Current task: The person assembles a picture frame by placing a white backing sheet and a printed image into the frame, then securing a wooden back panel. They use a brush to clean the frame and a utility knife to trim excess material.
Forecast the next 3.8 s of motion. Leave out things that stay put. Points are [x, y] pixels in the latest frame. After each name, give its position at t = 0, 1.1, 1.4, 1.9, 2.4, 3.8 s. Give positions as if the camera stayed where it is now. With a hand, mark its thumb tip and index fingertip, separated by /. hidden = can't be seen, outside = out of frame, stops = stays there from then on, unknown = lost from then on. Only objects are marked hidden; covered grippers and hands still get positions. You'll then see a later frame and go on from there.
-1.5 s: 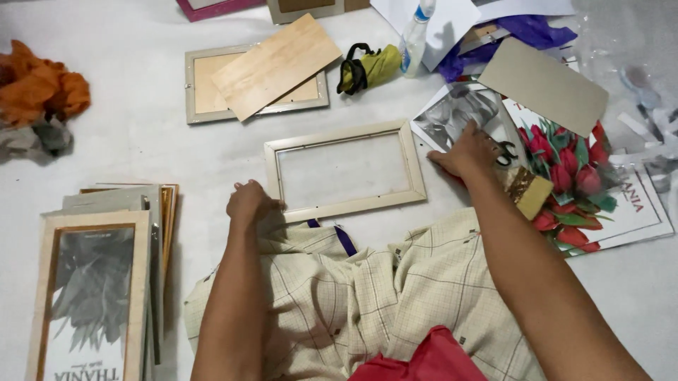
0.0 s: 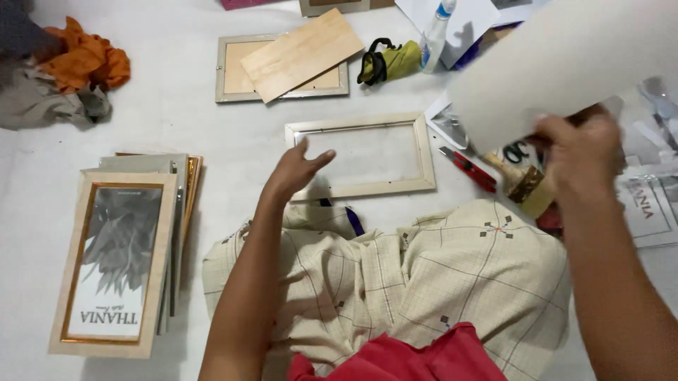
cream wooden picture frame: [360, 157] [360, 157] [360, 157] [365, 157] [368, 149] [375, 117]
tulip print sheet with grey back: [567, 64] [348, 157] [353, 158] [365, 159] [370, 148] [375, 123]
left hand: [334, 155]/[304, 142] [296, 165]/[282, 156] [300, 166]/[289, 162] [293, 154]/[285, 163] [298, 139]/[297, 148] [305, 135]/[281, 118]
right hand: [545, 117]/[570, 100] [396, 170]/[403, 155] [401, 164]/[403, 154] [433, 161]/[436, 161] [439, 146]/[440, 150] [432, 129]/[459, 125]

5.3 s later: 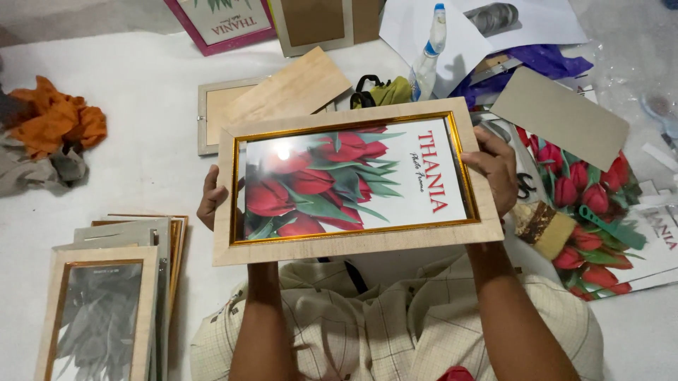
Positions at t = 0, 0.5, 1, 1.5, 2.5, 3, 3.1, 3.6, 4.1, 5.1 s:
cream wooden picture frame: [355, 181] [366, 161] [354, 194] [352, 196] [354, 197] [354, 198] [353, 199] [354, 195] [359, 208] [359, 208]
tulip print sheet with grey back: [355, 181] [353, 189] [352, 194] [350, 196] [352, 198] [352, 199] [352, 199] [353, 194] [359, 208] [359, 208]
light plywood back panel: [288, 93] [288, 93] [288, 93] [288, 93] [288, 93] [288, 93] [288, 93] [288, 93] [288, 93] [316, 109]
left hand: [231, 193]/[231, 188] [272, 177]/[242, 177] [300, 215]/[280, 220] [304, 213]/[281, 215] [305, 212]/[281, 215] [305, 212]/[278, 213] [305, 211]/[278, 212] [299, 174]/[269, 177] [250, 140]/[255, 147] [235, 172]/[232, 170]
right hand: [464, 167]/[458, 155] [433, 155]/[449, 155] [415, 191]/[427, 191] [408, 198]/[425, 193] [406, 202]/[428, 194] [406, 201]/[429, 194] [404, 198]/[430, 191] [391, 195]/[408, 177] [386, 195]/[399, 180] [442, 131]/[423, 136]

